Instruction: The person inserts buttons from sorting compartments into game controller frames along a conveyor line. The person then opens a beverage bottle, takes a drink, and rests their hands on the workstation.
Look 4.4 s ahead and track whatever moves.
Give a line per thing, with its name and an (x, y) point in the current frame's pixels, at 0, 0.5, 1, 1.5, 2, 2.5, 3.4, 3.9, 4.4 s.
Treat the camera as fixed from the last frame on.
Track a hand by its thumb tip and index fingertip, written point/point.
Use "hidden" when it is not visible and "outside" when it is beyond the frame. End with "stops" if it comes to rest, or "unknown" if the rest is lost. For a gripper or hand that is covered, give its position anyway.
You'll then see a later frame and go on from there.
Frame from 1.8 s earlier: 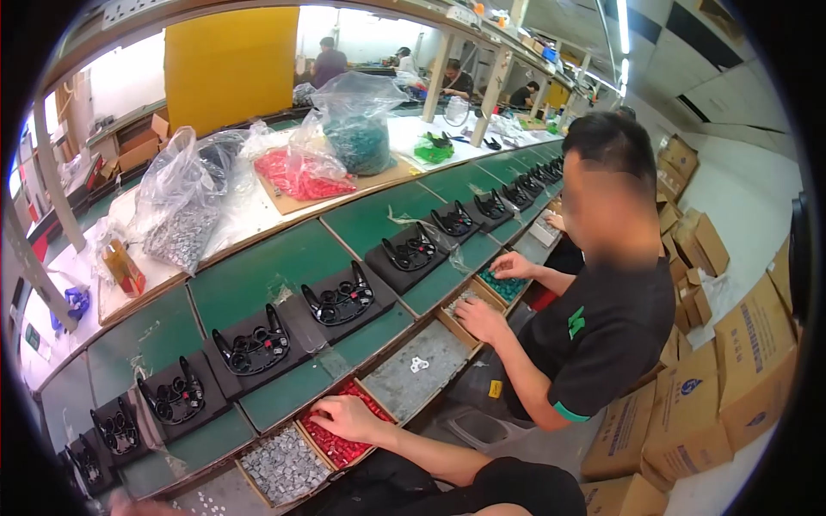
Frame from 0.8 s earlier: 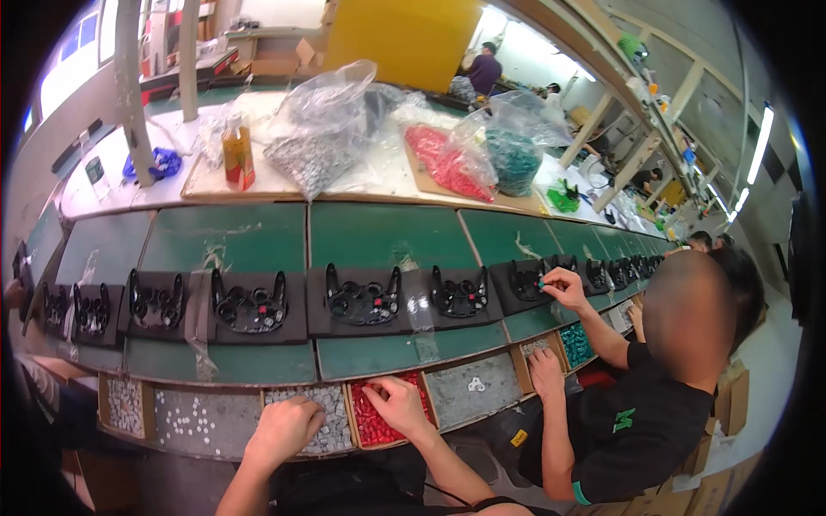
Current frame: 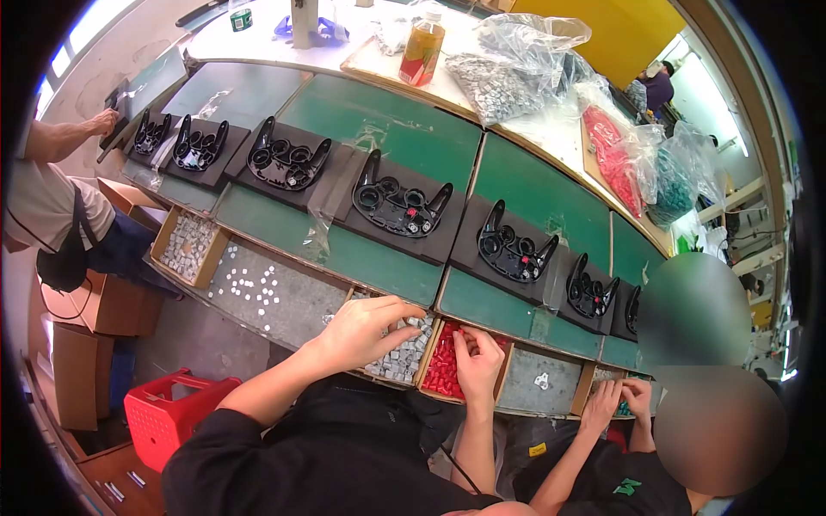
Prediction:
small grey button: (414, 321) (409, 305) (418, 311) stops
left hand: (415, 331)/(417, 315) (403, 312)/(406, 294) (417, 322)/(420, 305) (419, 315)/(420, 299) (421, 317)/(419, 301) stops

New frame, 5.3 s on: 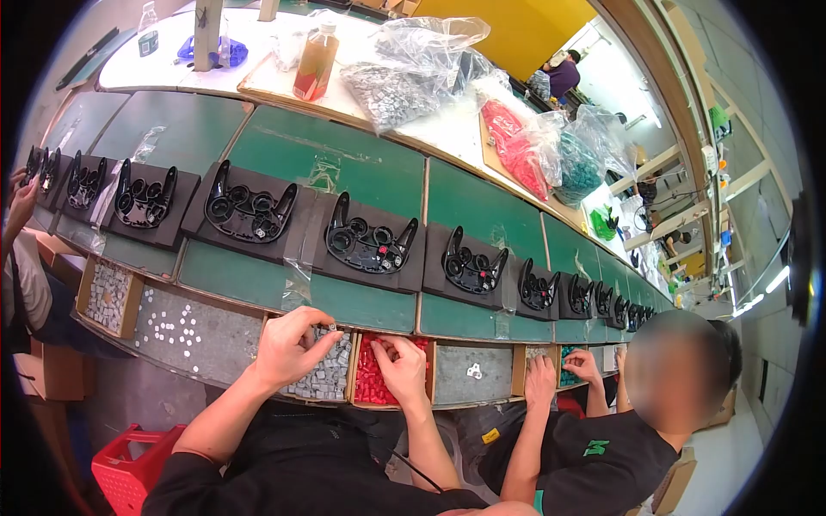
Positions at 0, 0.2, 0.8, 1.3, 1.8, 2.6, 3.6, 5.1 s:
small grey button: (334, 328) (334, 327) (337, 327) (337, 326) (333, 325) hidden (358, 257) (358, 257)
left hand: (337, 335)/(327, 323) (336, 335)/(327, 323) (337, 336)/(330, 324) (338, 336)/(333, 322) (337, 332)/(333, 316) (300, 285)/(301, 274) (349, 328)/(357, 317) (328, 239)/(329, 231)

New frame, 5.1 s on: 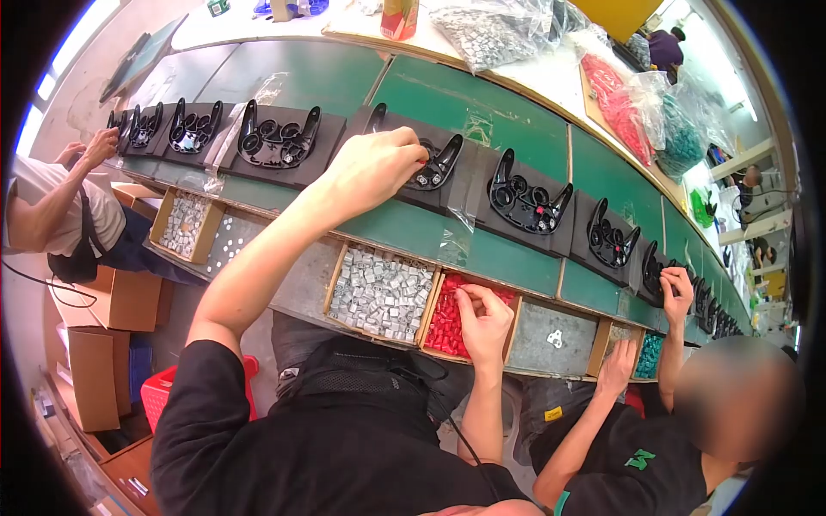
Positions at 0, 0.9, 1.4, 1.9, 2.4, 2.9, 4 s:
small grey button: hidden hidden (407, 279) (391, 242) (374, 205) (359, 169) (359, 169)
left hand: (415, 167)/(417, 159) (383, 298)/(383, 291) (399, 286)/(400, 273) (344, 204)/(341, 194) (326, 160)/(325, 153) (324, 176)/(329, 166) (438, 297)/(443, 283)

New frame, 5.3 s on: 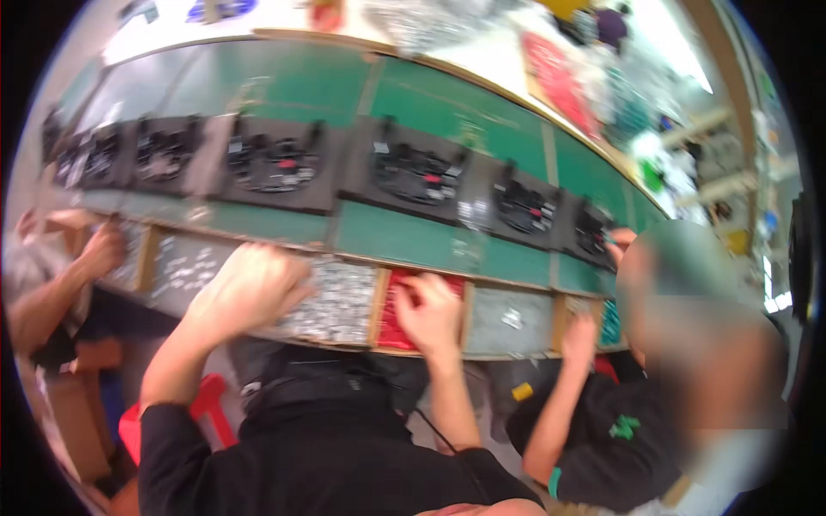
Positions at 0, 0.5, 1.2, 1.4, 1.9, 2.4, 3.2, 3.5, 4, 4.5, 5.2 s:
small grey button: hidden hidden hidden hidden (327, 277) (310, 266) (294, 259) (286, 260) (290, 259) (286, 260) (269, 255)
left hand: (304, 295)/(292, 285) (320, 304)/(324, 294) (322, 299)/(324, 292) (327, 297)/(334, 288) (325, 287)/(330, 267) (309, 273)/(313, 258) (291, 268)/(294, 252) (282, 267)/(283, 254) (286, 268)/(285, 257) (282, 270)/(281, 254) (268, 265)/(264, 250)
right hand: (400, 288)/(407, 283) (390, 298)/(397, 291) (385, 300)/(391, 293) (384, 294)/(387, 288) (383, 286)/(389, 282) (373, 282)/(381, 276) unknown

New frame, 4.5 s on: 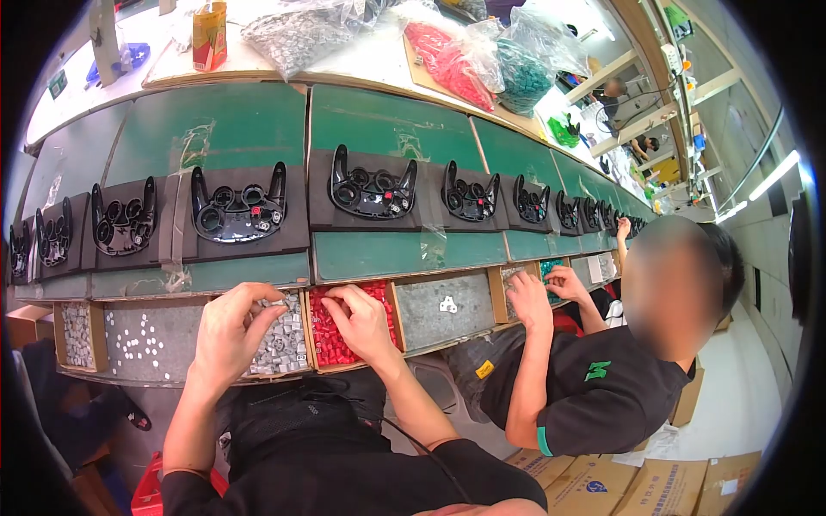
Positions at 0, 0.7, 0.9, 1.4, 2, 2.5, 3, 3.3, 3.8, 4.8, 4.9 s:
small grey button: (277, 302) (262, 302) (258, 298) (256, 306) (246, 306) (234, 297) (219, 294) (210, 294) stops
left hand: (275, 312)/(272, 297) (263, 311)/(257, 297) (259, 311)/(257, 292) (258, 316)/(254, 300) (246, 318)/(240, 301) (237, 311)/(225, 280) (224, 306)/(211, 277) (214, 307)/(204, 284) stops
right hand: (326, 301)/(330, 296) (317, 302)/(320, 297) (314, 303)/(318, 297) (308, 303)/(313, 296) (300, 304)/(305, 297) (294, 304)/(298, 299) (291, 304)/(295, 298) (286, 305)/(290, 299) (285, 304)/(290, 296) (279, 305)/(283, 299) (280, 305)/(283, 299)

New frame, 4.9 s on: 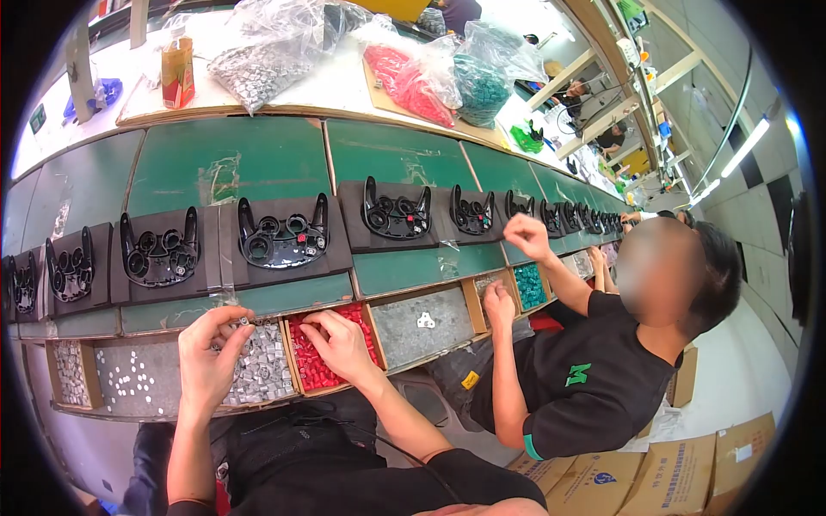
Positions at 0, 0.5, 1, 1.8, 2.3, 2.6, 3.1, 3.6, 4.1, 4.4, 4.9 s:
small grey button: (245, 320) (240, 322) (231, 332) (212, 332) (191, 316) (183, 314) (189, 298) (195, 282) (203, 265) stops
left hand: (248, 332)/(243, 315) (239, 333)/(235, 315) (232, 344)/(224, 328) (212, 343)/(205, 329) (188, 329)/(182, 310) (183, 323)/(172, 307) (183, 271)/(181, 262) (190, 282)/(191, 269) (250, 348)/(252, 329) stops
right hand: (304, 327)/(307, 321) (299, 325)/(302, 317) (287, 329)/(290, 322) (273, 331)/(277, 325) (270, 332)/(273, 328) (268, 334)/(271, 329) (266, 334)/(269, 328) (269, 339)/(269, 327) (272, 344)/(270, 330) (266, 345)/(264, 335) (267, 341)/(267, 326)

